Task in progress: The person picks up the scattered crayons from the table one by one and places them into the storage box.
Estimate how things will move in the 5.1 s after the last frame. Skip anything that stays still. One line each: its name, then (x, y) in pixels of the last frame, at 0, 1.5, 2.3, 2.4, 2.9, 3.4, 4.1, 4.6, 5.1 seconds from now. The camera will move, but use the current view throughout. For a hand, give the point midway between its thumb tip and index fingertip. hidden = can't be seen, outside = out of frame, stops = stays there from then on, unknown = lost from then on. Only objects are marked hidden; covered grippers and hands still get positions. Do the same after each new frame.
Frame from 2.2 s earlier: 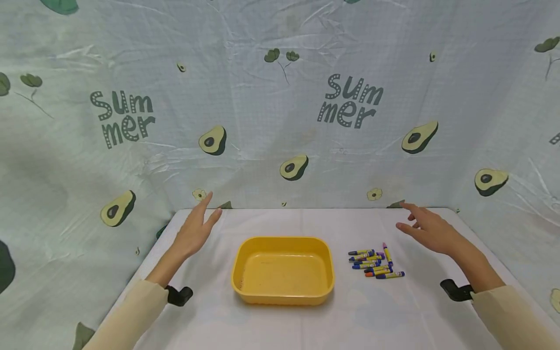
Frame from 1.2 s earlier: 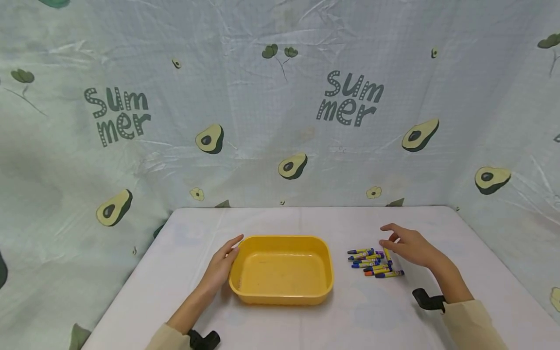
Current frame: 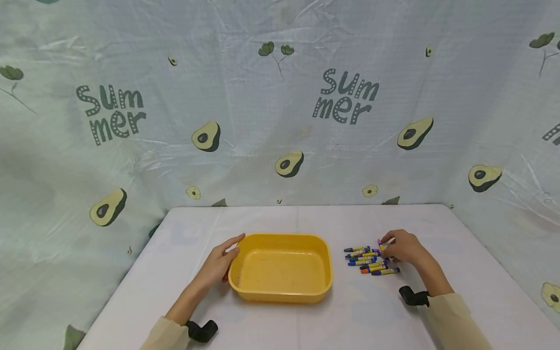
pink crayon: (382, 248) (371, 232) (327, 214) (318, 215) (275, 236) (267, 256) (267, 263) stops
right hand: (378, 248) (365, 232) (323, 216) (313, 217) (269, 237) (261, 257) (261, 264) (262, 255) (290, 245)

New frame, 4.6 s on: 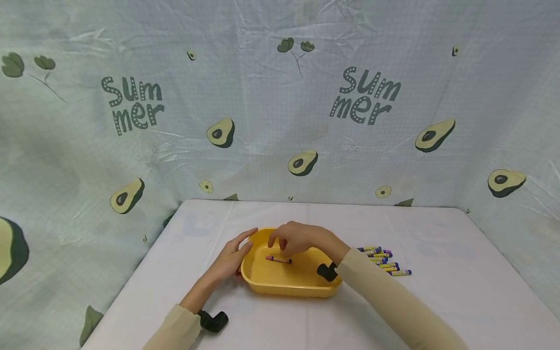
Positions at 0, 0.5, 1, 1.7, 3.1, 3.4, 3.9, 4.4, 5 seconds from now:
dark blue crayon: (398, 273) (398, 273) (398, 273) (398, 273) (404, 273) (405, 267) (398, 254) (384, 241) (346, 228)
right hand: (273, 252) (302, 244) (355, 244) (393, 272) (404, 275) (399, 265) (391, 255) (379, 242) (341, 228)

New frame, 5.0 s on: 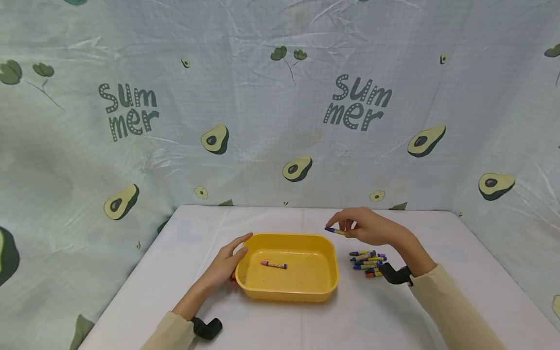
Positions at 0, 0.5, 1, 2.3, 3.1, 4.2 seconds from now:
dark blue crayon: (337, 231) (300, 234) (284, 248) (280, 260) stops
right hand: (331, 232) (296, 235) (279, 248) (275, 253) (351, 246) (382, 273)

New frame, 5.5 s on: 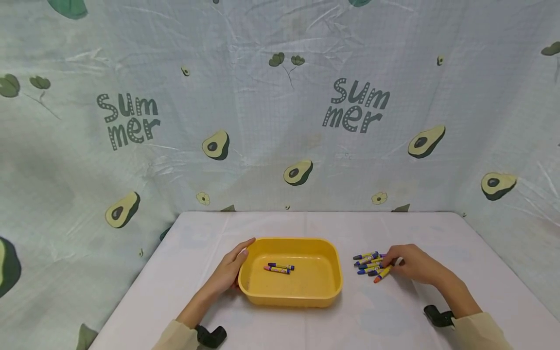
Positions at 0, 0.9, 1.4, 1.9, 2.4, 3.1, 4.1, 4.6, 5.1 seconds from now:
orange crayon: (383, 274) (368, 254) (336, 238) (295, 242) (284, 252) (284, 261) stops
right hand: (382, 270) (371, 253) (338, 239) (299, 243) (286, 256) (284, 259) (352, 244) (370, 259) (360, 259)

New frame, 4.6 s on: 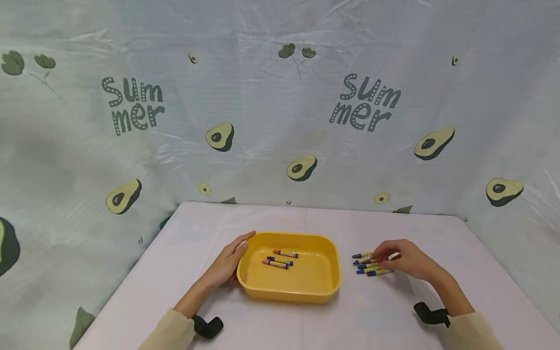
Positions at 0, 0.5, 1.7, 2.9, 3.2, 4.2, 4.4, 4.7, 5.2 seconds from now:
blue crayon: (365, 261) (365, 261) (361, 252) (292, 242) (277, 246) (270, 263) (266, 287) stops
right hand: (371, 260) (361, 259) (358, 253) (289, 240) (274, 244) (268, 259) (269, 259) (273, 254) (302, 243)

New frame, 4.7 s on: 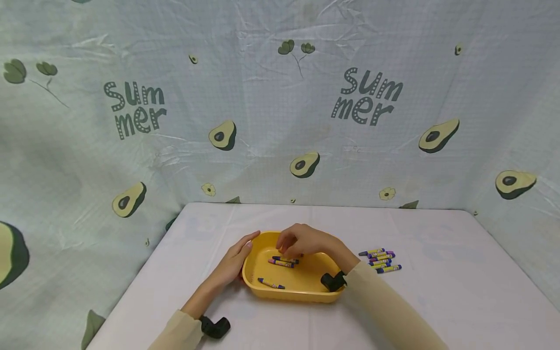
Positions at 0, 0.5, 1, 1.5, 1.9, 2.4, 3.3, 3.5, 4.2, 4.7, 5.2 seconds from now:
gray crayon: (372, 252) (372, 252) (372, 252) (372, 252) (372, 252) (372, 252) (374, 243) (375, 242) (366, 237) (349, 236) (305, 235)
right hand: (278, 252) (307, 241) (361, 243) (373, 252) (367, 244) (363, 250) (364, 246) (365, 243) (357, 238) (340, 237) (297, 237)

